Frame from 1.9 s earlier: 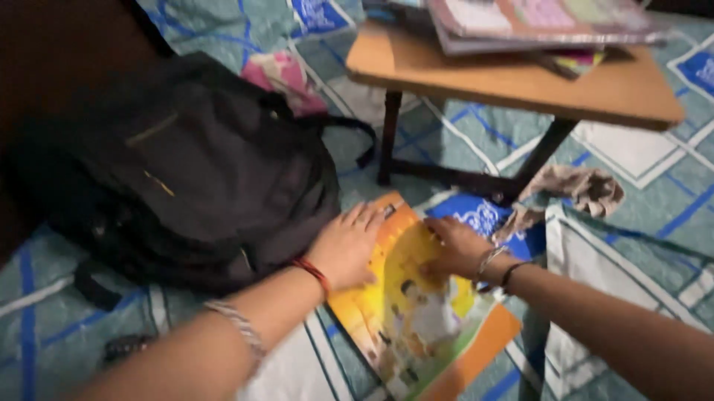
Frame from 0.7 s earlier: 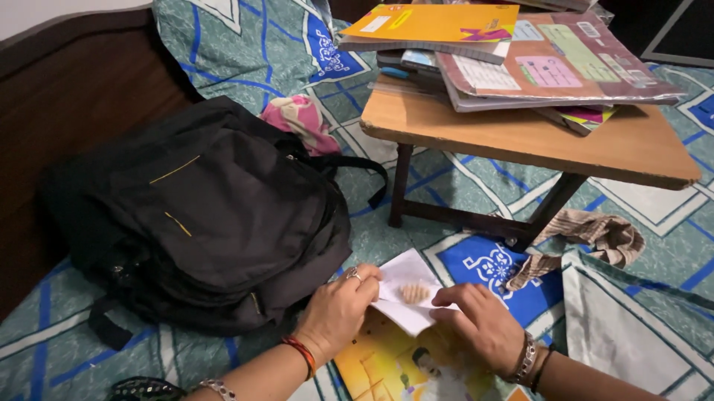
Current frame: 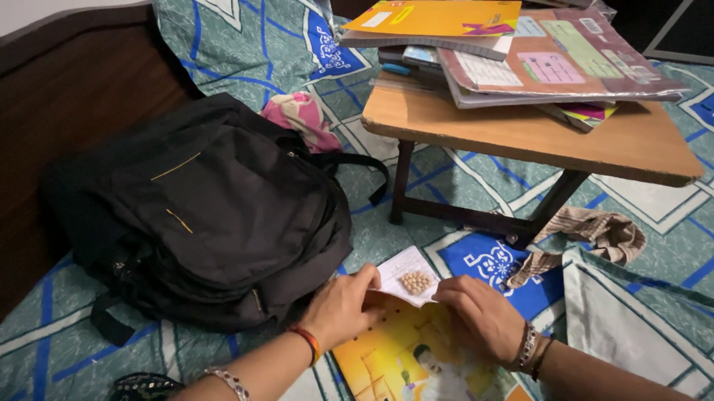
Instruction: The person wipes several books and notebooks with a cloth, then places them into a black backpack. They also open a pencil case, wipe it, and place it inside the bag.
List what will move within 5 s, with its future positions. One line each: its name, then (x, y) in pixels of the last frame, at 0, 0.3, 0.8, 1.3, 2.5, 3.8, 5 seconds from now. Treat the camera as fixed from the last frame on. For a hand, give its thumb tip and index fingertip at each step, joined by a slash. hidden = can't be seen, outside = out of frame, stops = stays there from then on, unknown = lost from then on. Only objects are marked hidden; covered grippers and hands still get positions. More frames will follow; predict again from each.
orange Practical notebook: (415, 354) (409, 351) (414, 342) (431, 312) (454, 288) (456, 260) (283, 218)
black backpack: (203, 214) (203, 214) (203, 214) (203, 214) (163, 209) (109, 233) outside
left hand: (374, 306)/(370, 284) (344, 312)/(370, 307) (384, 295)/(364, 254) (389, 229)/(376, 239) (254, 212)/(243, 202) (186, 185)/(195, 164) (174, 131)/(180, 110)
right hand: (451, 319)/(437, 295) (434, 343)/(422, 326) (435, 290)/(448, 267) (519, 308)/(496, 295) (546, 289)/(528, 289) (510, 264)/(501, 263) (292, 194)/(289, 194)

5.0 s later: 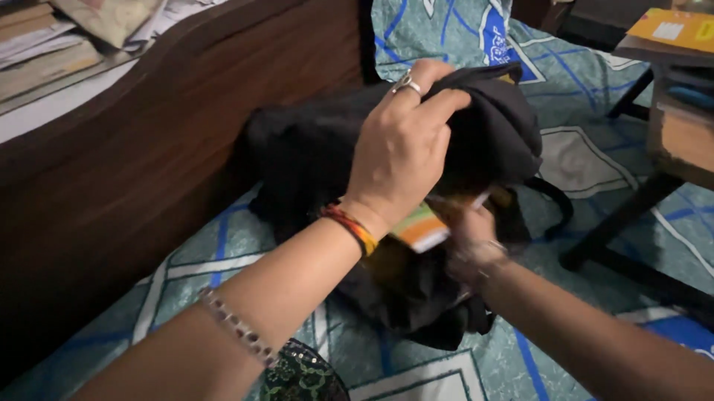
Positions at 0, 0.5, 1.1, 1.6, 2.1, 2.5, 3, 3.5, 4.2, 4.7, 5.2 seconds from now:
black backpack: (374, 195) (371, 199) (376, 190) (397, 203) (408, 205) stops
left hand: (439, 119)/(460, 99) (425, 119)/(441, 106) (415, 186)/(421, 160) (423, 176)/(429, 146) (447, 172)/(455, 146) (441, 171)/(447, 144) (446, 176)/(454, 152) (441, 182)/(445, 155) (442, 195)/(445, 165) (406, 177)/(425, 148) (440, 184)/(461, 160)
right hand: (449, 200)/(443, 199) (425, 189)/(433, 182) (407, 174)/(420, 164) (388, 212)/(381, 203) (389, 195)/(381, 183) (387, 197)/(378, 184) (411, 250)/(401, 235) (416, 266)/(406, 251) (389, 192)/(379, 179) (421, 193)/(423, 179) (433, 185)/(423, 175)

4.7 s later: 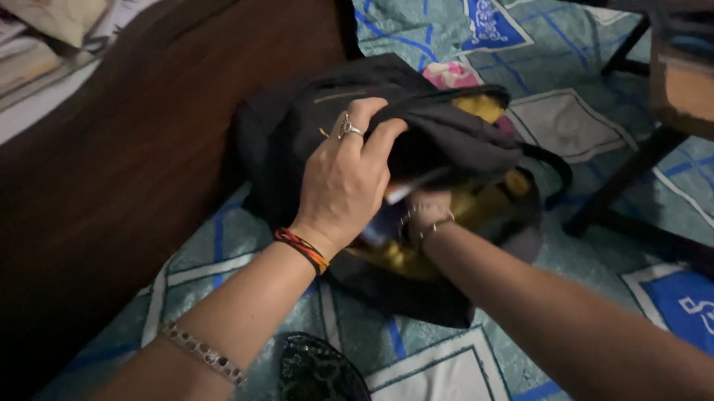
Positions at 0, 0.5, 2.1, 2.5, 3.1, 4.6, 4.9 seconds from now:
black backpack: (385, 184) (383, 188) (544, 193) (544, 193) (544, 193) (371, 178) (379, 196)
yellow notebook: outside outside outside outside outside (567, 221) outside
left hand: (383, 156)/(398, 123) (416, 160)/(435, 132) outside outside outside (424, 265)/(416, 245) (429, 299)/(423, 270)
right hand: (408, 171)/(409, 157) (419, 163)/(408, 153) outside outside outside (582, 215)/(566, 214) (686, 203)/(653, 176)

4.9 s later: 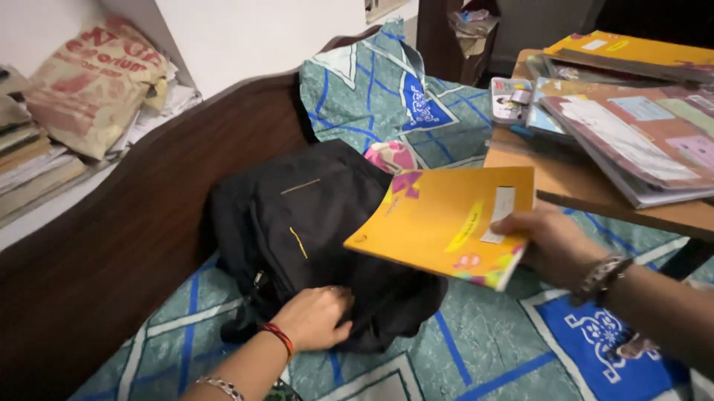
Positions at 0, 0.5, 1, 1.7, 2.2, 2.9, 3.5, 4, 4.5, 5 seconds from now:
orange Practical notebook: hidden hidden hidden hidden hidden hidden (331, 224) (351, 250) stops
black backpack: (318, 243) (328, 247) (309, 240) (309, 229) (310, 221) (320, 241) (335, 235) (323, 219) (320, 223) (325, 228)
yellow notebook: (446, 225) (440, 248) (367, 209) hidden hidden hidden hidden hidden hidden hidden
left hand: (353, 320)/(350, 297) (320, 159)/(312, 155) (340, 166)/(342, 167) (336, 181)/(337, 180) (345, 197)/(342, 192) (345, 253)/(339, 256) (279, 120)/(276, 131) (286, 136)/(283, 143) (292, 141)/(288, 148) (301, 157)/(298, 164)
right hand: (497, 226)/(483, 210) (491, 249)/(479, 247) (349, 200)/(345, 197) (373, 208)/(375, 210) (377, 215)/(376, 209) (397, 254)/(392, 235) (355, 193)/(365, 177) (347, 236)/(352, 247) (351, 241)/(358, 240) (361, 254)/(398, 225)

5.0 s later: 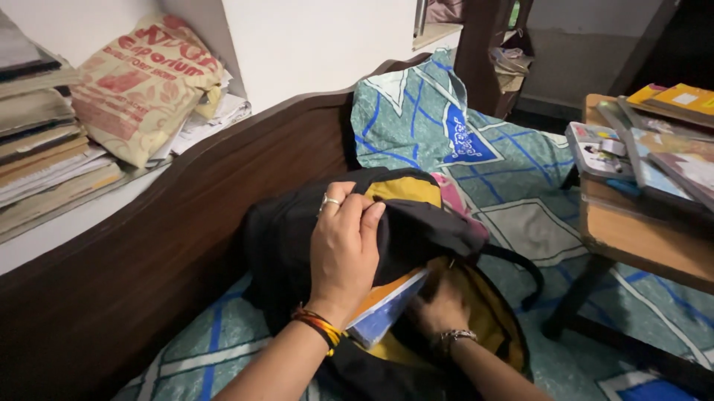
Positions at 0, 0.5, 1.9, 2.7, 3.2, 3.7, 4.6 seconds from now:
black backpack: (379, 278) (376, 279) (367, 301) (394, 277) stops
brown and maroon book: (686, 167) (686, 167) (686, 167) outside outside outside outside
left hand: (379, 205)/(371, 210) (388, 213)/(378, 219) (417, 282)/(407, 284) (709, 206)/(700, 193) (703, 171)/(658, 152) outside/(712, 201) outside/(500, 389)
right hand: (400, 301)/(440, 271) (377, 285)/(373, 288) (423, 348)/(413, 338) (698, 320)/outside outside outside outside/(700, 394)

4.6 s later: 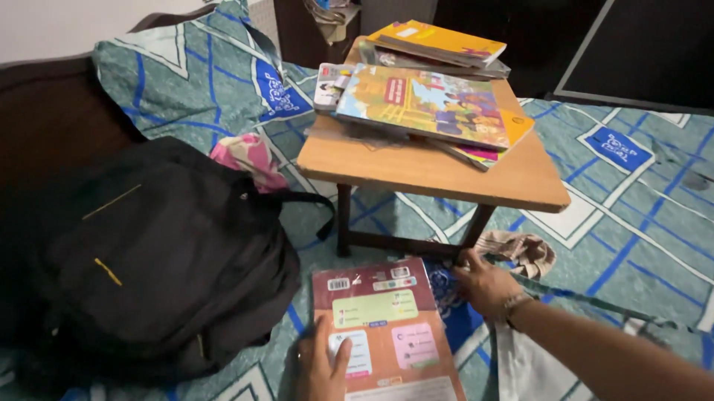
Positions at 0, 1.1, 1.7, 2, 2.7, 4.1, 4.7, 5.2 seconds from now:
brown and maroon book: (385, 340) (377, 334) (397, 340) (377, 343) (384, 327) (369, 354) (375, 353) (381, 374)
beige striped cloth: (515, 252) (445, 379) outside (330, 399) (361, 338) (350, 353) (398, 350) (358, 298)
left hand: (348, 347)/(320, 319) (364, 372)/(349, 357) (306, 367)/(345, 349) (280, 354)/(312, 332) (340, 354)/(322, 326) (266, 364)/(286, 341) (289, 354)/(298, 344) unknown
right hand: (475, 293)/(453, 268) (439, 341)/(440, 332) (335, 382)/(334, 343) outside outside/(359, 344) outside/(366, 371) (432, 373)/(402, 340) (359, 312)/(356, 289)

